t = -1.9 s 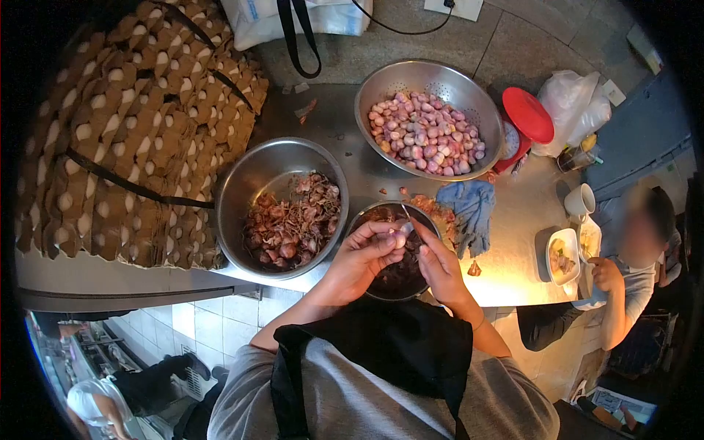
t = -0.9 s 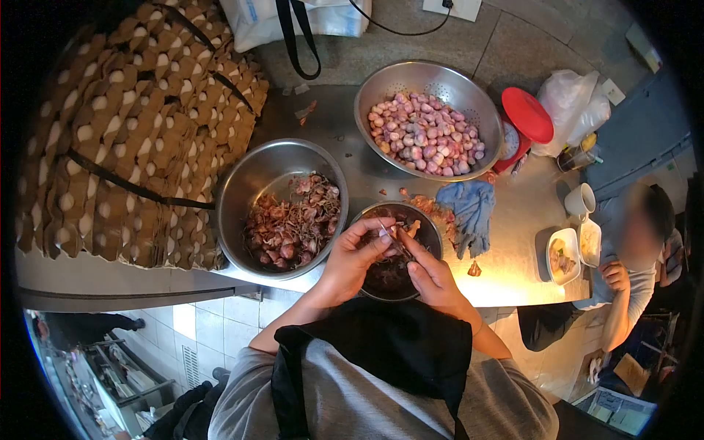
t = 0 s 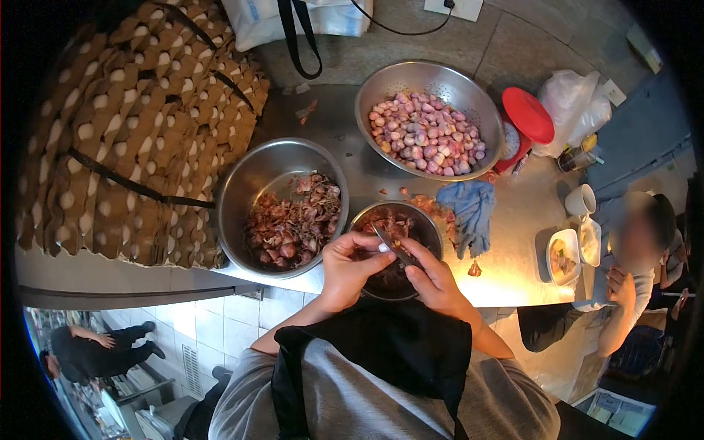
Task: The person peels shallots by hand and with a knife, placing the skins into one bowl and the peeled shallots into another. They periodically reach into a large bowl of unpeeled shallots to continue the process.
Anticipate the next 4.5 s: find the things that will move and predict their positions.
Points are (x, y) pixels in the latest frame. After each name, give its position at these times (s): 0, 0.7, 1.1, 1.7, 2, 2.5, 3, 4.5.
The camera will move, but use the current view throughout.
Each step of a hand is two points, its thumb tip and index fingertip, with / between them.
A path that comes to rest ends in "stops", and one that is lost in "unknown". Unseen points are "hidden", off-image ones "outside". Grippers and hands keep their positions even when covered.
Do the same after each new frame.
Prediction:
small paring knife: (396, 250) (417, 240) (400, 240) (415, 231) (400, 236) (400, 241) (423, 229) (418, 230)
shallot: (385, 247) (388, 234) (390, 238) (391, 234) (392, 237) stops
left hand: (388, 257)/(378, 245) (384, 242)/(385, 220) (389, 246)/(388, 228) (386, 241)/(389, 222) (393, 247)/(388, 231) (396, 248)/(390, 231) (391, 246)/(388, 230) (383, 237)/(393, 229)
right hand: (409, 269)/(404, 241) (422, 267)/(419, 236) (414, 266)/(410, 237) (426, 260)/(418, 234) (411, 263)/(408, 234) (411, 267)/(410, 235) (427, 248)/(422, 223) (425, 247)/(419, 224)

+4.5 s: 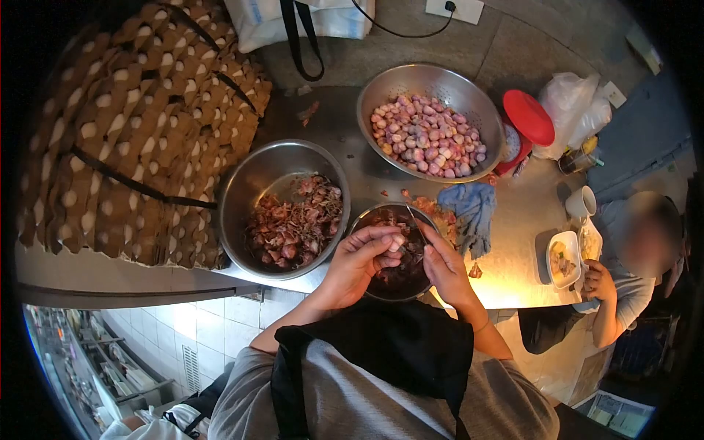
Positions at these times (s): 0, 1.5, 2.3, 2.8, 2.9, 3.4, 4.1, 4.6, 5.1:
small paring knife: (419, 231) (416, 236) (424, 232) (425, 249) (406, 255) (429, 274) (415, 260) (405, 236) (402, 242)
shallot: hidden hidden hidden (304, 187) (329, 214) (421, 258) (405, 268) (393, 244) (387, 234)
left hand: (385, 238)/(394, 230) (271, 202)/(261, 196) (346, 202)/(346, 193) (310, 196)/(307, 180) (336, 224)/(335, 205) (414, 265)/(413, 252) (395, 270)/(402, 258) (389, 249)/(386, 227) (377, 237)/(382, 224)
right hand: (427, 249)/(420, 226) (423, 257)/(416, 234) (425, 259)/(424, 235) (424, 270)/(421, 245) (411, 276)/(406, 246) (438, 298)/(436, 266) (428, 277)/(419, 275) (417, 254)/(410, 251) (411, 268)/(407, 237)

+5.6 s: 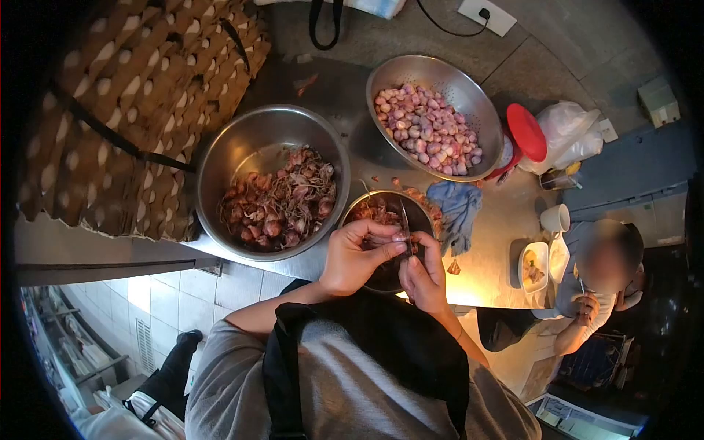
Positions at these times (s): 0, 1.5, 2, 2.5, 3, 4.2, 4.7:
small paring knife: (407, 233) (416, 235) (406, 235) (418, 231) (434, 232) (415, 227) (428, 218)
shallot: (400, 239) (398, 230) (396, 231) (402, 229) (392, 227) (400, 227) (399, 225)
left hand: (398, 248)/(396, 232) (394, 233)/(398, 221) (397, 242)/(389, 221) (393, 228)/(397, 213) (389, 225)/(398, 206) (393, 228)/(399, 215) (392, 228)/(399, 213)
right hand: (413, 260)/(410, 235) (425, 261)/(416, 230) (414, 259)/(412, 231) (426, 254)/(419, 228) (439, 246)/(437, 219) (421, 251)/(416, 224) (432, 242)/(428, 216)

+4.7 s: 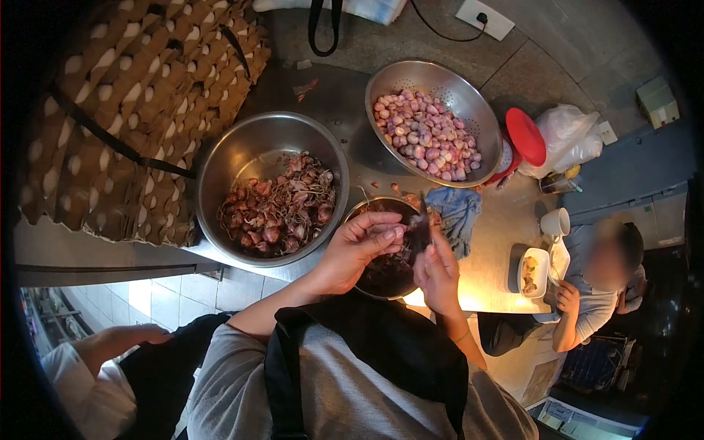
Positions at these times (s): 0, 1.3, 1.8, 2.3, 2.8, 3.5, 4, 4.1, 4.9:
small paring knife: (426, 224) (426, 226) (418, 229) (416, 227) (413, 230) stops
shallot: hidden hidden hidden hidden hidden (286, 171) (394, 221) (404, 226) (402, 234)
left hand: (389, 235)/(397, 219) (392, 236)/(397, 221) (393, 237)/(401, 227) (443, 138)/(448, 111) (268, 194)/(272, 184) (284, 179)/(286, 170) (380, 215)/(386, 211) (390, 221)/(396, 216) (394, 230)/(397, 222)
right hand: (430, 248)/(426, 222) (429, 249)/(424, 223) (421, 252)/(417, 229) (416, 252)/(416, 228) (416, 250)/(416, 233) (416, 251)/(417, 234) (413, 262)/(412, 229) stops

